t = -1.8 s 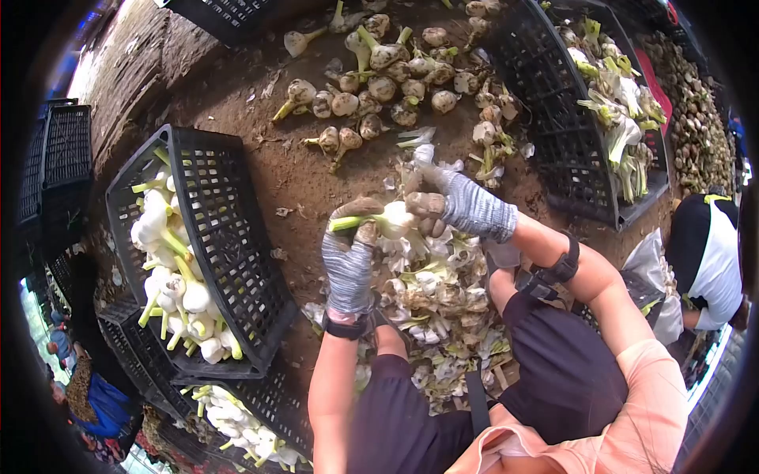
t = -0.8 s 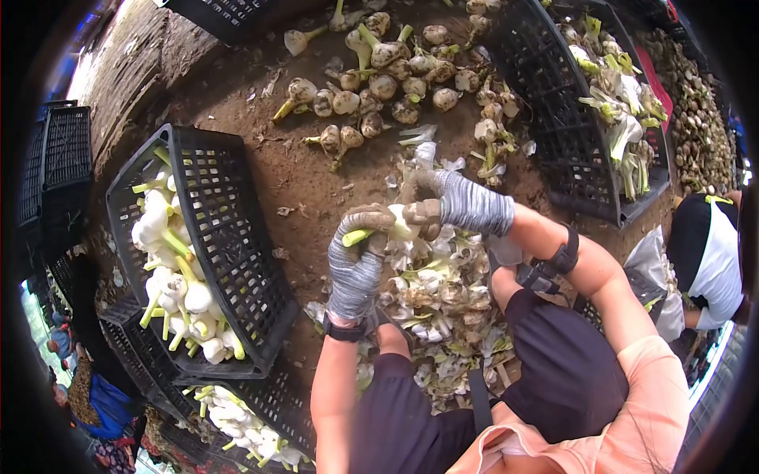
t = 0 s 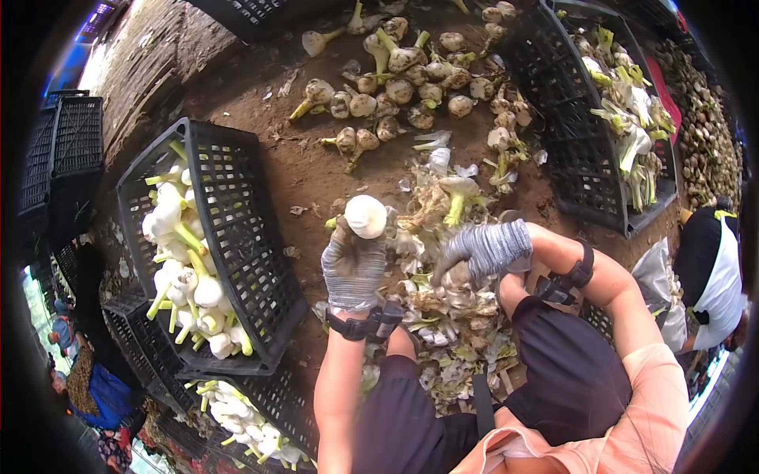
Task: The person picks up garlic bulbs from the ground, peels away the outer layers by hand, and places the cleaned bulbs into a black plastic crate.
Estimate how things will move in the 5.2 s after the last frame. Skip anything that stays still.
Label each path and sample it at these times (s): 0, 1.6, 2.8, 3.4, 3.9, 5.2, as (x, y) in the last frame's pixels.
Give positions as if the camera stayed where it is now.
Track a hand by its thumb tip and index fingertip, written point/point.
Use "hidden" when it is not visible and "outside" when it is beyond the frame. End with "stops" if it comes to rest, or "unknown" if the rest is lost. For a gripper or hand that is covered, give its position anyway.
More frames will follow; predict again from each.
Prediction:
garlic bulb with green stem: (318, 92) (403, 199) (399, 199) (412, 200) (397, 226) (392, 201)
left hand: (341, 223)/(350, 207) (399, 218)/(384, 188) (351, 196)/(385, 191) (414, 200)/(401, 187) (372, 212)/(387, 195) (362, 205)/(370, 200)
right hand: (452, 285)/(438, 282) (411, 179)/(404, 180) (444, 204)/(433, 190) (440, 196)/(426, 176) (431, 190)/(433, 196) (417, 207)/(411, 188)

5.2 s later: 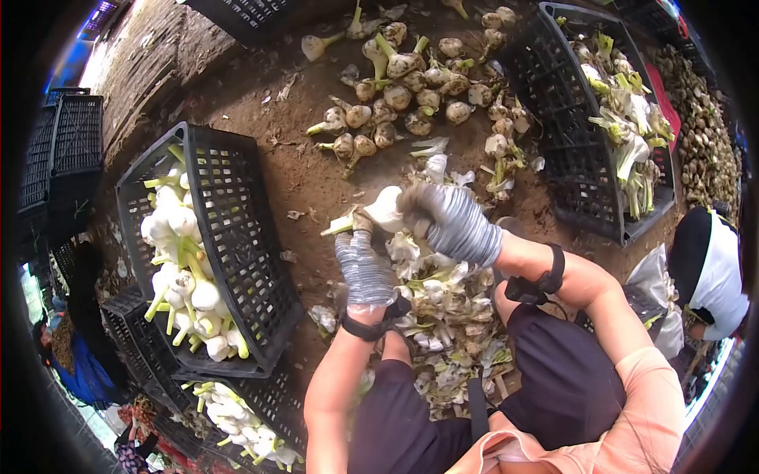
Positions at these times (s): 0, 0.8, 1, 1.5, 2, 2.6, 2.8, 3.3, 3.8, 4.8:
garlic bulb with green stem: (388, 209) (400, 211) (389, 205) (400, 210) (327, 210) (145, 251) stops
garlic bulb with green stem: (401, 65) (401, 65) (401, 65) (401, 65) (401, 65) (405, 67) (406, 68) (379, 192) (382, 193) (397, 218)
left hand: (358, 213)/(366, 208) (373, 218)/(360, 208) (364, 216)/(359, 207) (371, 217)/(367, 206) (292, 222)/(307, 198) (272, 206)/(286, 177) (348, 194)/(342, 174) (397, 206)/(363, 168) (345, 209)/(363, 181) (420, 241)/(383, 190)
right hand: (411, 216)/(407, 197) (418, 204)/(409, 193) (426, 198)/(415, 197) (421, 208)/(413, 191) (433, 224)/(435, 208) (384, 52)/(401, 46) (390, 66)/(406, 63) (400, 177)/(394, 174) (413, 210)/(402, 195) (409, 213)/(406, 191)

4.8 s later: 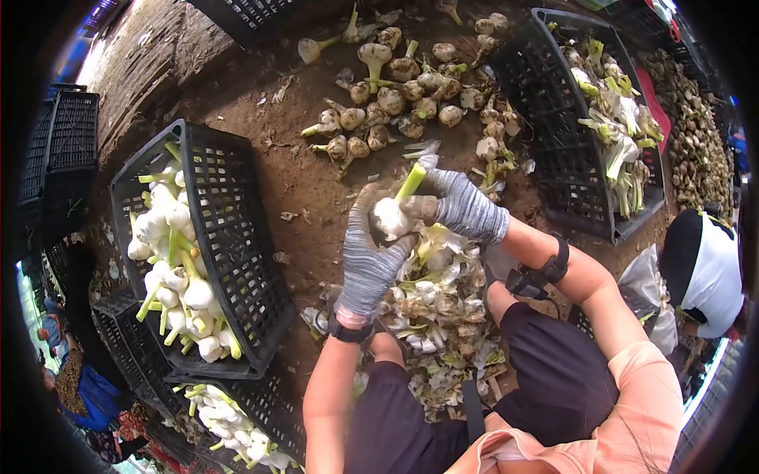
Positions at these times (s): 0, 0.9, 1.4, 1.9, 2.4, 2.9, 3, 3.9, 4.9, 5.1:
garlic bulb with green stem: (390, 218) (388, 211) (394, 227) (360, 212) (380, 218) (128, 212) (139, 247) stops
large garlic bulb with thick stem: (375, 56) (375, 56) (375, 56) (375, 56) (375, 56) (375, 56) (375, 56) (361, 161) (388, 244) (389, 243)
left hand: (414, 238)/(377, 188) (394, 228)/(368, 202) (388, 230)/(385, 216) (336, 225)/(346, 212) (340, 229)/(345, 221) (135, 286)/(146, 232) (260, 219)/(271, 197) (402, 246)/(352, 216) (410, 263)/(374, 224) (352, 252)/(399, 239)
right hand: (404, 210)/(399, 190) (420, 221)/(399, 196) (422, 189)/(415, 176) (466, 275)/(445, 264) (379, 220)/(382, 211) (415, 146)/(414, 139) (409, 85)/(400, 71) (382, 135)/(370, 135) (409, 227)/(400, 221) (417, 226)/(407, 219)

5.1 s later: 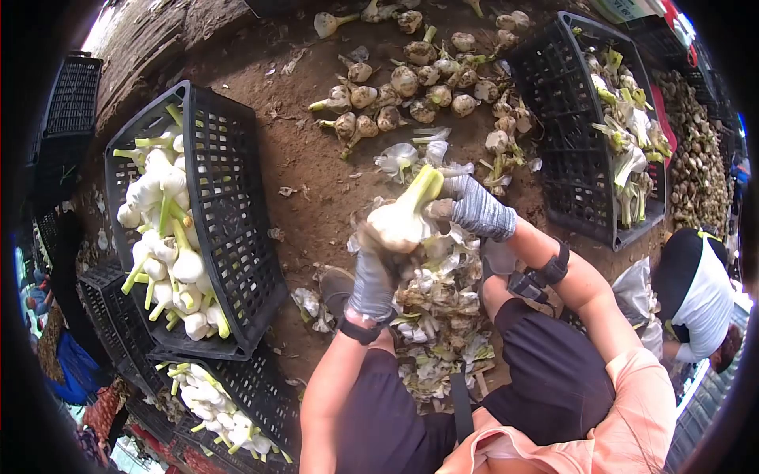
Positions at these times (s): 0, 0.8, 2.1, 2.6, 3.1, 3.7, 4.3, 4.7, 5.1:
large garlic bulb with thick stem: (396, 225) (405, 220) (401, 226) (407, 221) (405, 219) (373, 203) (120, 238) (134, 219) (134, 219)
left hand: (356, 231)/(404, 222) (417, 220)/(401, 207) (387, 232)/(384, 206) (404, 227)/(393, 205) (406, 231)/(394, 212) (344, 214)/(359, 201) (126, 296)/(140, 238) (344, 188)/(344, 176) (349, 190)/(346, 175)
right hand: (427, 210)/(415, 202) (438, 214)/(433, 201) (432, 200)/(419, 190) (431, 214)/(424, 196) (442, 212)/(432, 192) (521, 224)/(494, 225) (404, 144)/(391, 125) (328, 112)/(320, 99) (343, 108)/(340, 105)

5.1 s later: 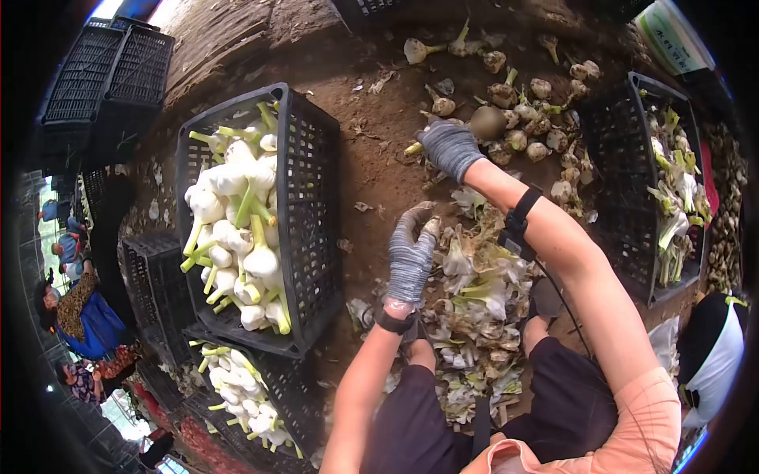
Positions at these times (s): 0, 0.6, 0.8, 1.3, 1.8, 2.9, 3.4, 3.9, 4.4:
garlic bulb with green stem: hidden hidden (432, 184) (453, 231) (448, 217) (430, 222) (454, 228) (450, 235) (322, 227)
left hand: (433, 221)/(431, 206) (440, 233)/(436, 218) (447, 234)/(411, 199) (469, 252)/(437, 210) (402, 215)/(437, 216) (398, 227)/(410, 219) (427, 227)/(441, 219) (433, 240)/(426, 233) (301, 251)/(282, 243)
right hand: (431, 140)/(427, 136) (432, 147)/(430, 137) (435, 164)/(438, 162) (467, 214)/(462, 205) (480, 242)/(470, 218) (529, 295)/(508, 291) (483, 241)/(477, 228) (478, 244)/(485, 225) (513, 222)/(512, 205)

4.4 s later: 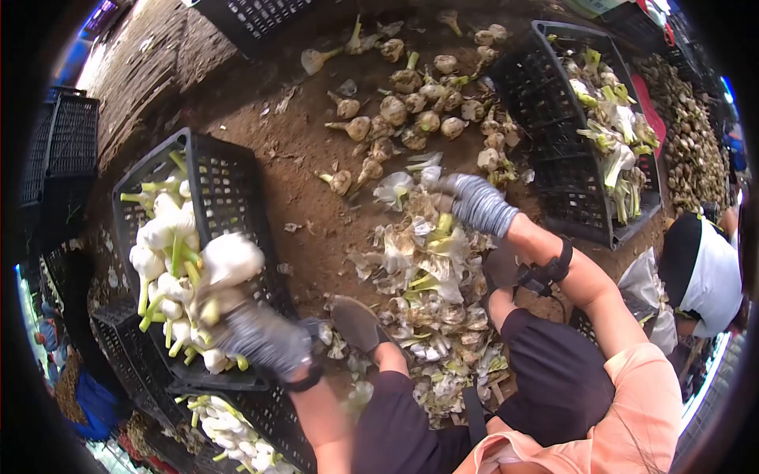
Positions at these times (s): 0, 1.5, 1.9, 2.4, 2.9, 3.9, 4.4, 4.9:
garlic bulb with brownish stem: (415, 103) (400, 234) (394, 233) (381, 232) (396, 234) (358, 231) (378, 231) (390, 240)
left hand: (218, 287)/(203, 283) (419, 254)/(392, 212) (411, 256)/(380, 210) (385, 241)/(361, 217) (406, 247)/(387, 230) (331, 238)/(344, 228) (353, 238)/(362, 229) (364, 249)/(370, 246)
right hand: (435, 204)/(431, 186) (410, 211)/(409, 210) (415, 214)/(407, 213) (410, 229)/(402, 231) (420, 244)/(403, 215) (480, 273)/(452, 250) (447, 206)/(430, 199) (443, 204)/(437, 195)

